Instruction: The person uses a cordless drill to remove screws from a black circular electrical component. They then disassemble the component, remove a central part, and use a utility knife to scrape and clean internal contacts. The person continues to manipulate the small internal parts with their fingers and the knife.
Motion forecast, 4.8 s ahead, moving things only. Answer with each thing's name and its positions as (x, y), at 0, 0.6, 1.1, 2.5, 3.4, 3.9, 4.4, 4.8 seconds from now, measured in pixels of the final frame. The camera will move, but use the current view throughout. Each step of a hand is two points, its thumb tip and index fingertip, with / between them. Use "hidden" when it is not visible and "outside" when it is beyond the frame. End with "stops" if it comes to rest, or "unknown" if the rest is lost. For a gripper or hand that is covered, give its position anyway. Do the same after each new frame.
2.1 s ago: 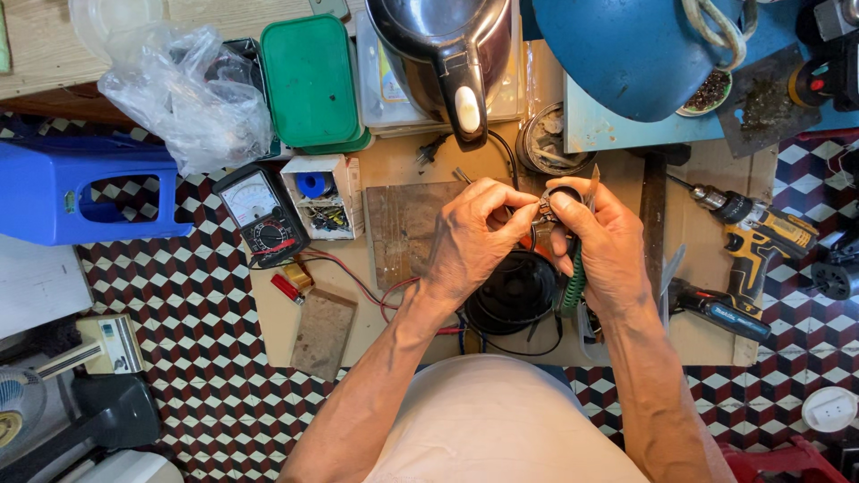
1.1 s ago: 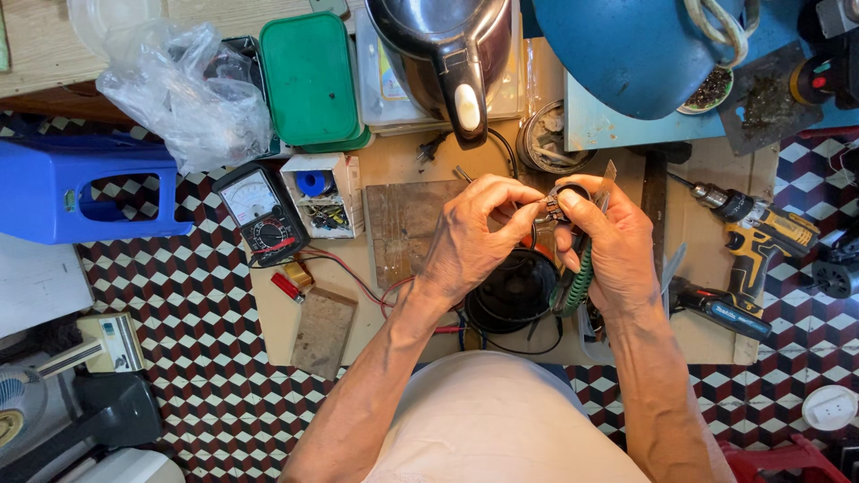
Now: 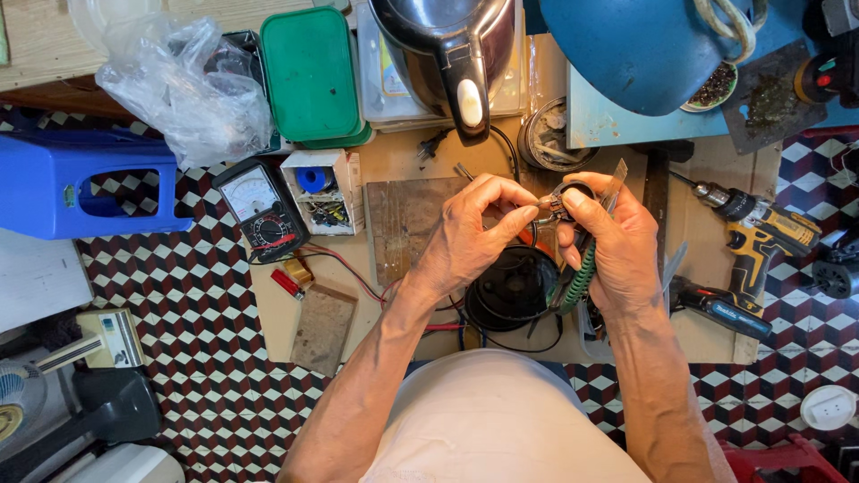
small round black connector with metal contacts: (569, 200) (553, 191) (550, 194) (546, 196) (542, 203) (508, 251) (457, 261) (394, 246)
green utility knife: (588, 250) (587, 253) (584, 253) (579, 255) (577, 259) (557, 290) (504, 301) (570, 383)
left hand: (532, 212)/(531, 204) (518, 211)/(524, 195) (521, 223)/(519, 208) (517, 223)/(508, 219) (525, 228)/(512, 199) (498, 259)/(483, 219) (439, 277)/(451, 254) (375, 257)/(390, 234)
right hand: (576, 195)/(571, 181) (591, 188)/(555, 181) (587, 190)/(552, 194) (582, 192)/(557, 207) (576, 199)/(547, 201) (518, 272)/(529, 221) (475, 301)/(488, 249) (553, 332)/(548, 320)

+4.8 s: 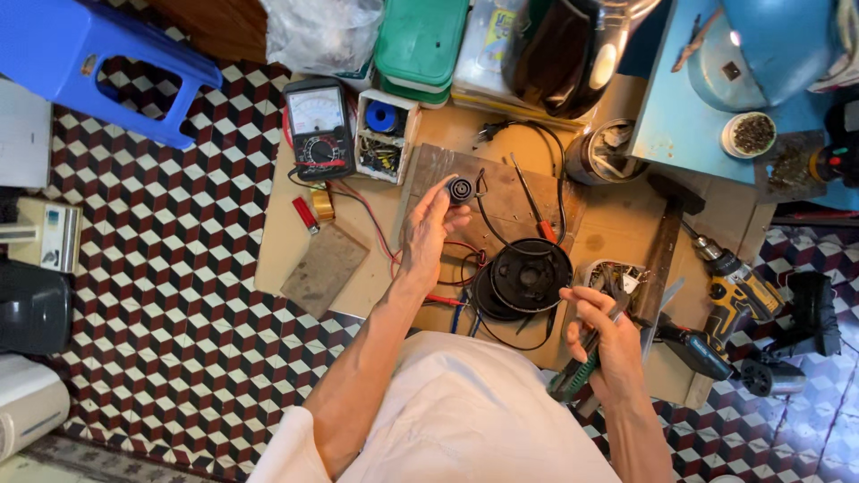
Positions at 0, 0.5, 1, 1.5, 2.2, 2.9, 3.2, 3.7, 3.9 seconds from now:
small round black connector with metal contacts: (460, 189) (432, 194) (447, 194) (493, 183) (545, 180) (542, 185) (548, 194) (545, 219) (556, 234)
green utility knife: (591, 352) (583, 345) (588, 339) (579, 336) (579, 335) (582, 333) (609, 291) (580, 246) (589, 263)
left hand: (442, 192)/(456, 180) (414, 190)/(431, 180) (427, 188)/(443, 181) (473, 167)/(495, 164) (532, 157)/(551, 164) (528, 161)/(547, 168) (529, 179)/(541, 175) (520, 207)/(526, 204) (524, 226)/(534, 209)
right hand: (587, 300)/(577, 295) (562, 321)/(561, 305) (573, 312)/(570, 297) (560, 306)/(559, 290) (563, 310)/(561, 294) (564, 311)/(561, 296) (569, 273)/(586, 250) (552, 232)/(560, 216) (581, 236)/(563, 235)

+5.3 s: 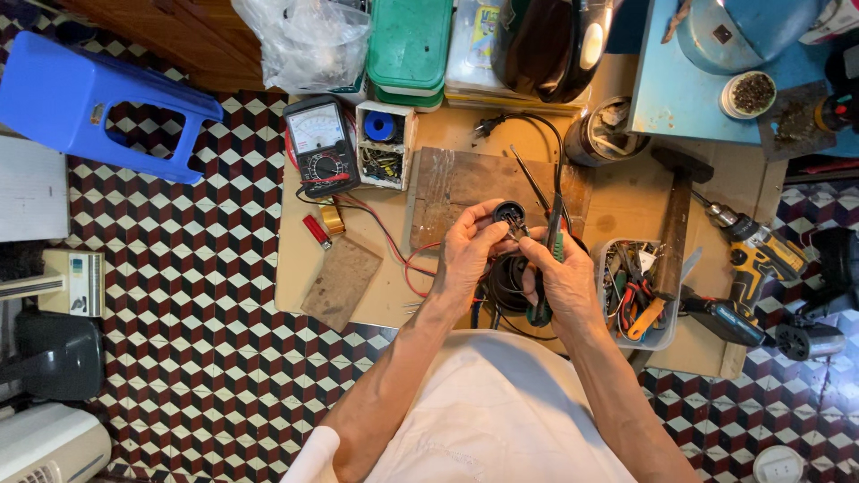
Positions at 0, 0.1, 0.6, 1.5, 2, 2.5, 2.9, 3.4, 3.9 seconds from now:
small round black connector with metal contacts: (509, 216) (512, 216) (605, 159) (630, 103) (624, 105) (552, 110) (508, 145) (512, 148) (490, 153)
green utility knife: (550, 255) (550, 256) (643, 207) (684, 132) (669, 134) (680, 193) (675, 264) (617, 287) (617, 287)
orange-handled metal file: (667, 291) (667, 291) (667, 291) (667, 291) (667, 291) (667, 291) (667, 291) (661, 268) (651, 270)
left hand: (502, 225)/(502, 206) (505, 222)/(504, 203) (596, 158)/(602, 141) (619, 107)/(624, 88) (617, 88)/(627, 86) (541, 93)/(559, 106) (491, 115)/(521, 125) (500, 131)/(523, 134) (480, 131)/(502, 135)
right hand: (527, 241)/(525, 240) (528, 239)/(526, 237) (629, 180)/(617, 181) (666, 102)/(654, 113) (651, 110)/(640, 118) (673, 174)/(651, 187) (659, 266)/(683, 250) (629, 306)/(642, 294) (640, 305)/(649, 299)

